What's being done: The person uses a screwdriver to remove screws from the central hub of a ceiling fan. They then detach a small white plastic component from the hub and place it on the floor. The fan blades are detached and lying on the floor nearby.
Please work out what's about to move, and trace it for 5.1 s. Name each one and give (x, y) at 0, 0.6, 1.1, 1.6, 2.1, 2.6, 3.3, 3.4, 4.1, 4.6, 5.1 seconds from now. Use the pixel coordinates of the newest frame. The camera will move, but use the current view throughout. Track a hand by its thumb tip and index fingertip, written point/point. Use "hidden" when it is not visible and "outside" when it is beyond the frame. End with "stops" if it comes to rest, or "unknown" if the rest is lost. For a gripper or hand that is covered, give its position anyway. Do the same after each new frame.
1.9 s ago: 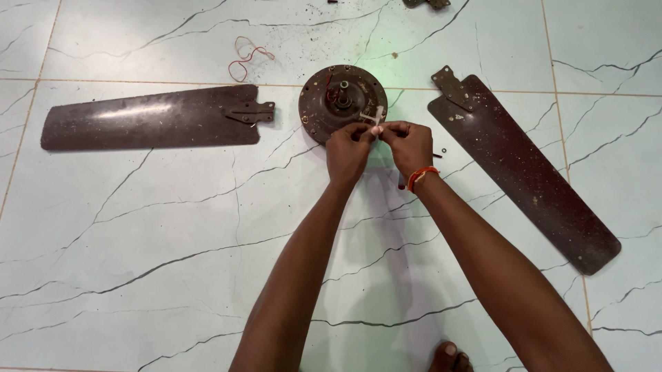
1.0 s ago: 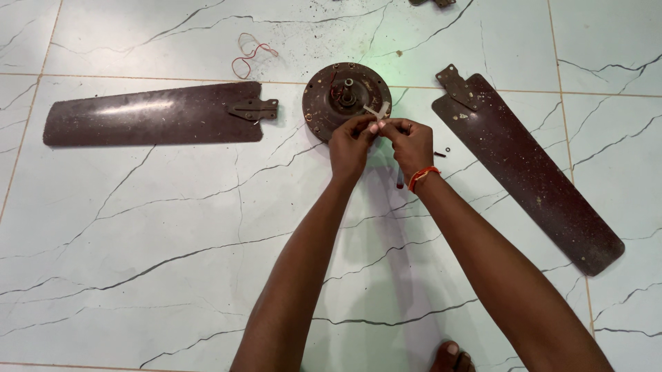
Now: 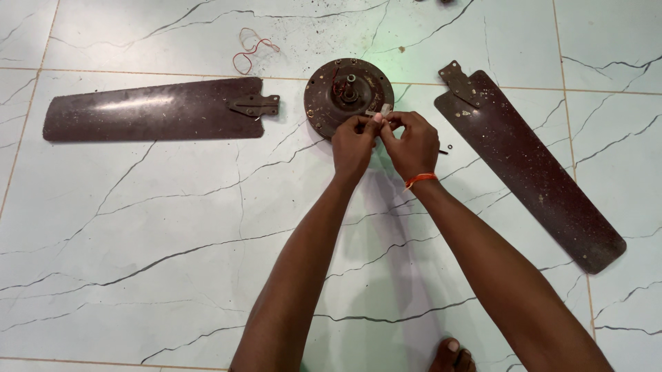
white plastic connector bracket: (382, 113) (376, 132) (377, 137) (372, 138) (373, 141) (374, 142) (378, 132) (377, 131) (319, 129) (299, 159) (288, 162)
left hand: (380, 114)/(377, 126) (372, 111)/(370, 135) (377, 121)/(376, 119) (375, 117)/(376, 115) (377, 121)/(376, 119) (377, 124)/(379, 120) (377, 120)/(379, 119) (374, 121)/(379, 120) (312, 132)/(316, 116) (290, 160)/(295, 149) (288, 171)/(284, 148)
right hand: (383, 122)/(388, 120) (381, 132)/(384, 130) (381, 130)/(383, 126) (380, 128)/(381, 121) (380, 134)/(381, 129) (380, 138)/(382, 129) (384, 132)/(389, 129) (388, 128)/(390, 126) (351, 174)/(352, 171) (325, 182)/(326, 177) (314, 178)/(315, 175)

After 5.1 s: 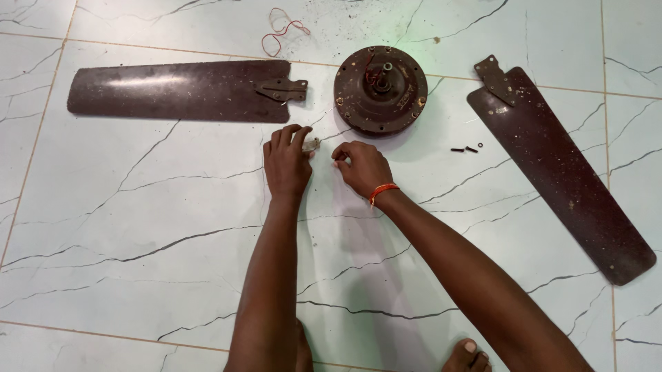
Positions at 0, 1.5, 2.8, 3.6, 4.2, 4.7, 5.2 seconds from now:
white plastic connector bracket: (310, 146) (355, 91) (427, 90) (431, 142) (431, 115) (427, 105) (430, 109)
blue-handled screwdriver: hidden hidden (458, 80) (449, 134) (451, 110) (447, 102) (450, 108)
left hand: (309, 154)/(308, 131) (366, 92)/(361, 75) (427, 93)/(429, 68) (422, 134)/(429, 119) (423, 107)/(432, 95) (422, 100)/(435, 90) (429, 106)/(441, 96)
right hand: (336, 164)/(337, 161) (399, 115)/(395, 114) (454, 87)/(450, 76) (447, 134)/(445, 133) (447, 111)/(451, 112) (454, 101)/(453, 104) (459, 111)/(452, 106)

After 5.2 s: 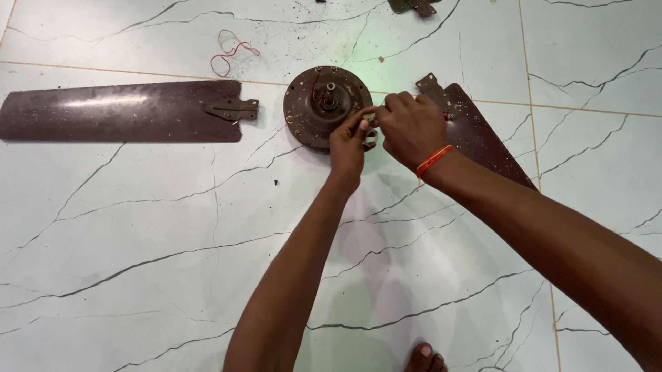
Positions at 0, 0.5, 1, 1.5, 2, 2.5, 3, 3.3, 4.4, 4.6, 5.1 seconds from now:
white plastic connector bracket: (369, 121) (376, 126) (383, 129) (381, 132) (382, 134) (366, 142) (366, 167) (370, 155) (344, 113) (343, 111) (349, 112)
blue-handled screwdriver: (384, 119) (387, 125) (393, 132) (392, 134) (394, 137) (401, 144) (390, 167) (389, 173) (382, 45) (368, 77) (363, 104)
left hand: (368, 118)/(377, 109) (374, 123)/(382, 112) (381, 126)/(387, 115) (380, 127)/(386, 119) (377, 131)/(385, 122) (367, 143)/(368, 129) (346, 177)/(356, 158) (354, 163)/(360, 146) (329, 115)/(330, 108) (329, 116)/(327, 100) (337, 113)/(337, 107)
right hand: (392, 121)/(386, 117) (390, 123)/(391, 126) (397, 132)/(400, 139) (399, 132)/(400, 136) (393, 130)/(393, 148) (403, 156)/(400, 148) (390, 180)/(388, 166) (389, 185)/(388, 179) (388, 51)/(386, 49) (371, 85)/(374, 71) (363, 116)/(356, 123)

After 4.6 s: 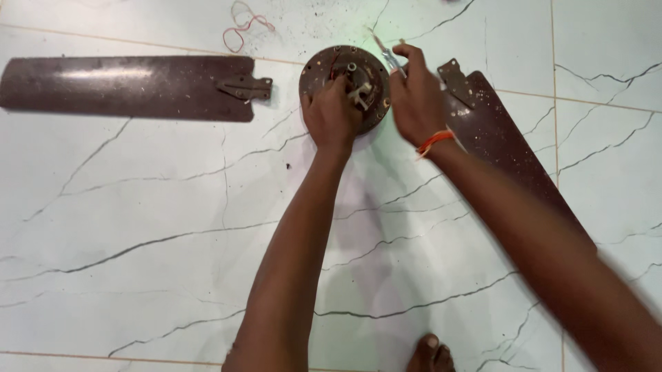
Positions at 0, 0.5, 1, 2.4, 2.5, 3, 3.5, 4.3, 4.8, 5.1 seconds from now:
white plastic connector bracket: (361, 95) (368, 96) (366, 98) (377, 86) (379, 89) (391, 84) (378, 89) (353, 85) (349, 80) (346, 83)
blue-handled screwdriver: (392, 60) (385, 89) (383, 95) (416, 104) (417, 100) (426, 89) (415, 84) (384, 96) stops
left hand: (346, 99)/(346, 82) (355, 96)/(356, 90) (358, 99)/(355, 87) (362, 75)/(370, 79) (364, 79)/(373, 83) (384, 92)/(381, 91) (375, 86)/(379, 79) (346, 76)/(359, 65) (359, 85)/(349, 67) (359, 90)/(350, 74)
right hand: (395, 69)/(399, 53) (384, 102)/(375, 109) (377, 107)/(366, 132) (399, 110)/(397, 114) (394, 100)/(398, 109) (399, 88)/(409, 97) (385, 95)/(403, 101) (377, 97)/(384, 95) stops

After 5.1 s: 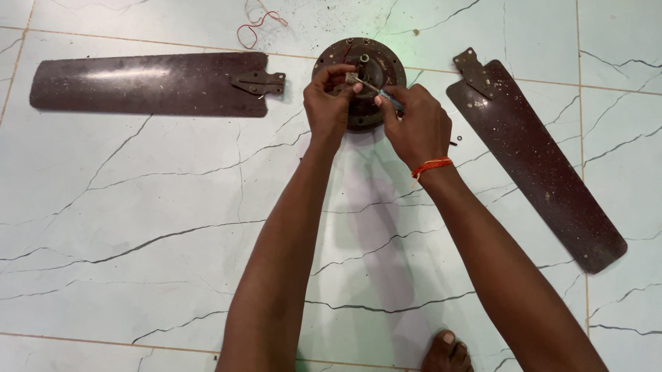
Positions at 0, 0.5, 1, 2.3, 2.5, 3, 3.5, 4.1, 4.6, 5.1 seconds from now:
white plastic connector bracket: (350, 80) (343, 86) (349, 86) (384, 81) (386, 79) (380, 74) (346, 62) (349, 68) (357, 72) (356, 73)
blue-handled screwdriver: (387, 97) (382, 99) (394, 94) (409, 91) (407, 89) (406, 88) (391, 95) (386, 105) stops
left hand: (363, 86)/(353, 70) (357, 89)/(347, 80) (358, 93)/(358, 72) (382, 92)/(379, 68) (379, 81)/(376, 74) (374, 82)/(384, 82) (345, 64)/(355, 67) (340, 69)/(353, 70) (345, 68)/(358, 74) (344, 71)/(358, 76)

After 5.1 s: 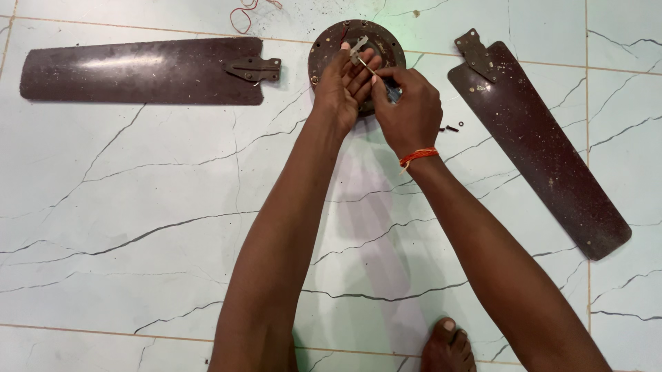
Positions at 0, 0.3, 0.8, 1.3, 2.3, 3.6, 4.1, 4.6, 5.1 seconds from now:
white plastic connector bracket: (356, 50) (354, 50) (353, 51) (354, 55) (355, 53) (352, 64) (351, 67) stops
blue-handled screwdriver: (388, 88) (387, 88) (376, 82) (373, 81) (375, 87) (373, 92) (379, 100) (388, 112) (388, 115)
left hand: (342, 47)/(357, 53) (344, 49)/(358, 53) (353, 55)/(363, 63) (354, 59)/(368, 68) (357, 56)/(366, 65) (353, 66)/(363, 75) (352, 68)/(363, 77) stops
right hand: (375, 78)/(379, 76) (376, 80)/(380, 78) (375, 84)/(379, 83) (378, 88)/(374, 95) (372, 92)/(378, 94) (374, 95)/(373, 100) (375, 87)/(370, 99) (382, 89)/(372, 99) (376, 95)/(375, 101)

